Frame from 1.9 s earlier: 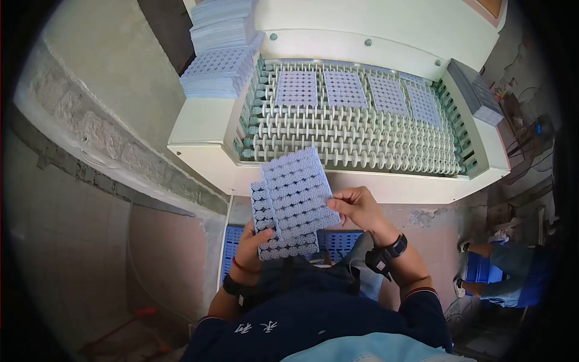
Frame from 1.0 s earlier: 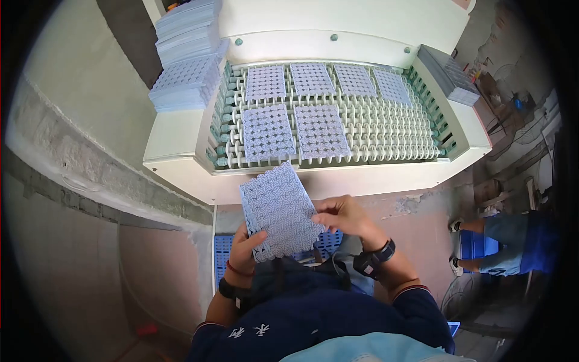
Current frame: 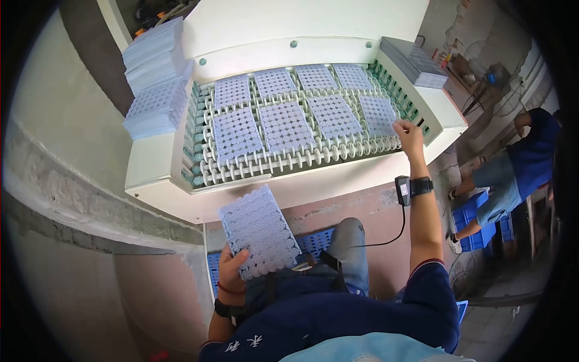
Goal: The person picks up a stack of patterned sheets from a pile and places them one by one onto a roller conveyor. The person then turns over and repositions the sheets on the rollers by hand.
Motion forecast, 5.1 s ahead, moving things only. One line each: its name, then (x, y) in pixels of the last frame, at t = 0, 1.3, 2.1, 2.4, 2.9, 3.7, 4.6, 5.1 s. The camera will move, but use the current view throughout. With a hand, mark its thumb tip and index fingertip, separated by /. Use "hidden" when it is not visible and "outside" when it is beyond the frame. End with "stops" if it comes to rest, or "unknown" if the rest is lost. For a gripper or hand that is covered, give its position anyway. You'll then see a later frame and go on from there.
stack of blue patterned sheets: hidden (233, 246) (239, 229) (232, 230) (236, 233) (247, 233) (246, 230) (243, 230)
blue patterned sheet: (379, 115) (360, 97) stops
blue patterned sheet: hidden (271, 172) (232, 95) stops
blue patterned sheet: hidden hidden (250, 207) (293, 154) (292, 147) (291, 136) (276, 91) (276, 91)
blue patterned sheet: hidden hidden hidden hidden (378, 129) (352, 97) stops
right hand: (395, 124)/(397, 123) (301, 186)/(299, 191) (281, 206)/(283, 207) (319, 154)/(322, 159) (399, 132)/(401, 132) (301, 171)/(303, 156) (280, 242)/(281, 245) (282, 247)/(283, 245)

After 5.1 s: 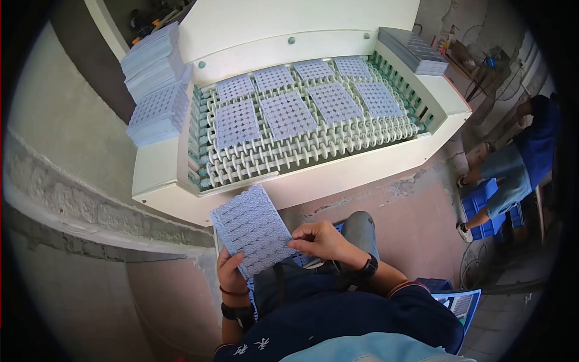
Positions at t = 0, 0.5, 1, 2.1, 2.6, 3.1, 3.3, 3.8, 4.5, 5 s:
stack of blue patterned sheets: (252, 230) (256, 230) (246, 240) (267, 240) (264, 223) (258, 233) (263, 233) (267, 217) (278, 197) hidden
blue patterned sheet: hidden hidden (265, 191) (237, 110) stops
blue patterned sheet: hidden hidden (269, 190) (283, 98) stops
blue patterned sheet: hidden hidden (257, 194) (343, 127) (324, 85) stops
blue patterned sheet: hidden hidden hidden hidden hidden (387, 106) (386, 107) (375, 92) stops
left hand: (239, 255)/(242, 234) (242, 253)/(244, 231) (239, 256)/(239, 239) (248, 262)/(259, 243) (253, 244)/(256, 228) (248, 250)/(251, 232) (251, 249)/(254, 232) (252, 231)/(256, 217) (246, 233)/(258, 223) (227, 212)/(239, 205)
right hand: (292, 245)/(294, 242) (294, 243)/(297, 245) (304, 204)/(306, 207) (374, 136)/(378, 137) (301, 230)/(304, 233) (409, 114)/(411, 113) (405, 118)/(409, 114) (302, 230)/(302, 234) (318, 207)/(314, 210) (337, 175)/(334, 179)

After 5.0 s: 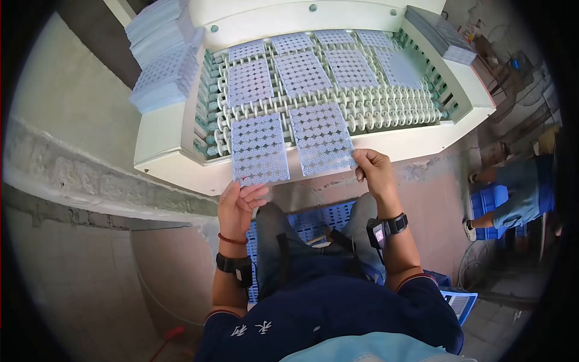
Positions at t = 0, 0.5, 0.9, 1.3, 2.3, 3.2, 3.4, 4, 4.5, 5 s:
blue patterned sheet: (260, 149) (252, 83) stops
blue patterned sheet: (322, 138) (311, 72) stops
stack of blue patterned sheets: hidden hidden hidden (168, 69) (211, 155) (277, 174) (275, 192) (282, 187) (274, 193) (265, 191)
blue patterned sheet: hidden hidden hidden hidden hidden (282, 169) (297, 147) (344, 67) stops
blue patterned sheet: hidden hidden hidden hidden hidden hidden hidden hidden (397, 69) (377, 67)
left hand: (234, 184)/(247, 177) (236, 185)/(246, 185) (178, 82)/(156, 74) (178, 82)/(170, 83) (205, 204)/(198, 184) (269, 200)/(271, 181) (261, 203)/(265, 186) (264, 207)/(270, 190) (251, 209)/(261, 194) (242, 208)/(249, 196)
right hand: (355, 153)/(352, 157) (369, 152)/(361, 158) (371, 170)/(366, 177) (382, 178)/(377, 183) (238, 167)/(232, 172) (323, 179)/(323, 183) (339, 157)/(337, 162) (334, 166)/(338, 158) (420, 82)/(420, 84) (343, 161)/(340, 158)

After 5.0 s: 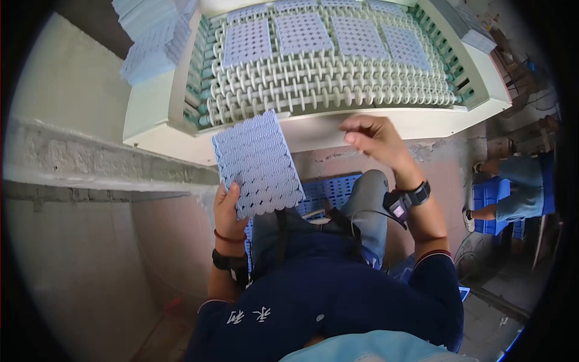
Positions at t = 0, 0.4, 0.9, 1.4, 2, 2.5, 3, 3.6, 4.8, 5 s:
stack of blue patterned sheets: (258, 165) (253, 174) (245, 190) (247, 178) (241, 179) (248, 180) (261, 183) (253, 185) (269, 158) (273, 154)
blue patterned sheet: hidden (249, 167) (278, 100) (227, 82) stops
blue patterned sheet: hidden hidden hidden hidden (295, 79) (310, 69) (312, 62) (298, 14) stops
blue patterned sheet: hidden hidden hidden hidden (318, 73) (371, 60) (371, 60) (361, 50) (350, 19) (350, 19)
blue patterned sheet: hidden hidden hidden hidden hidden (418, 66) (404, 22) stops
left hand: (233, 184)/(241, 170) (228, 188)/(237, 173) (217, 214)/(234, 189) (226, 206)/(232, 186) (228, 197)/(232, 179) (234, 198)/(239, 179) (236, 205)/(249, 182) (224, 211)/(240, 187) (250, 182)/(259, 166) (253, 178)/(263, 167)
right hand: (346, 137)/(343, 133) (300, 177)/(300, 179) (331, 117)/(329, 122) (289, 138)/(291, 138) (345, 78)/(348, 83) (439, 73)/(441, 74) (333, 96)/(335, 83) (341, 78)/(351, 66) (319, 159)/(319, 154) (311, 167)/(310, 170)

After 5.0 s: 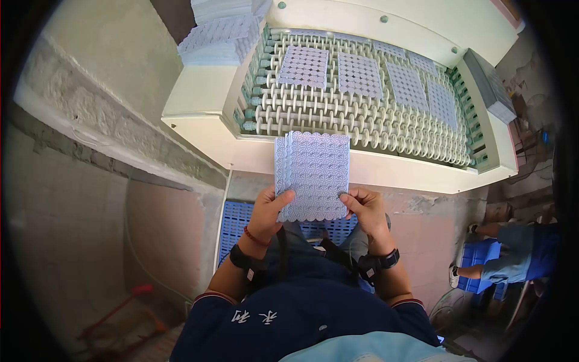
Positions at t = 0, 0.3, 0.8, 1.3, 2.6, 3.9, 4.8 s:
stack of blue patterned sheets: (312, 176) (322, 156) (331, 133) hidden hidden hidden hidden
blue patterned sheet: hidden hidden hidden (304, 109) (311, 47) stops
blue patterned sheet: hidden hidden hidden (357, 118) (361, 54) stops
blue patterned sheet: hidden hidden hidden (396, 124) (401, 66) stops
blue patterned sheet: hidden hidden hidden hidden (448, 189) (434, 193) (349, 127)
stack of blue patterned sheets: hidden hidden hidden hidden hidden (216, 48) (270, 194)
left hand: (290, 193)/(300, 185) (280, 160)/(297, 158) (299, 120)/(313, 121) (303, 112)/(281, 88) (288, 39)/(266, 17) (196, 62)/(203, 57) (239, 211)/(249, 193)
right hand: (342, 196)/(339, 198) (362, 175)/(358, 178) (360, 150)/(355, 157) (423, 137)/(420, 141) (459, 214)/(455, 211) (448, 217)/(443, 216) (376, 152)/(372, 152)

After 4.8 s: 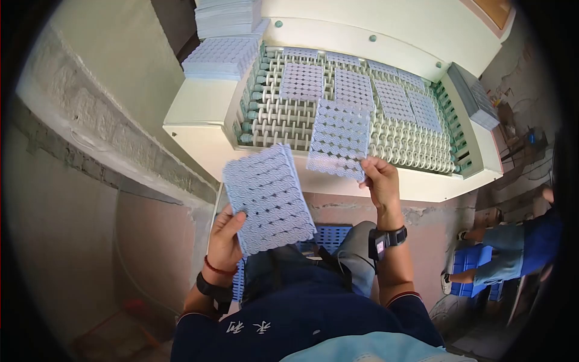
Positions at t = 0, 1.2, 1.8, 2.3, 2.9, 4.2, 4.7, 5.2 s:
blue patterned sheet: (339, 139) (302, 108) stops
stack of blue patterned sheets: (269, 199) (286, 213) (296, 220) (301, 207) (289, 204) (286, 200) (270, 212) (276, 202)
blue patterned sheet: hidden (328, 174) (359, 124) stops
blue patterned sheet: hidden (330, 174) (401, 135) (395, 104) stops
blue patterned sheet: hidden hidden hidden hidden (444, 130) (428, 114) stops
blue patterned sheet: hidden hidden hidden hidden hidden (289, 199) (322, 136) (293, 127)
left hand: (240, 215)/(249, 199) (277, 224)/(281, 208) (276, 223)/(285, 209) (275, 210)/(289, 200) (274, 214)/(274, 193) (264, 203)/(269, 188) (237, 210)/(257, 201) (251, 207)/(258, 193)
right hand: (365, 161)/(361, 161) (366, 180)/(362, 182) (422, 139)/(425, 136) (348, 209)/(345, 205) (458, 139)/(457, 140) (320, 211)/(320, 214) (348, 151)/(345, 157) (317, 190)/(315, 193)

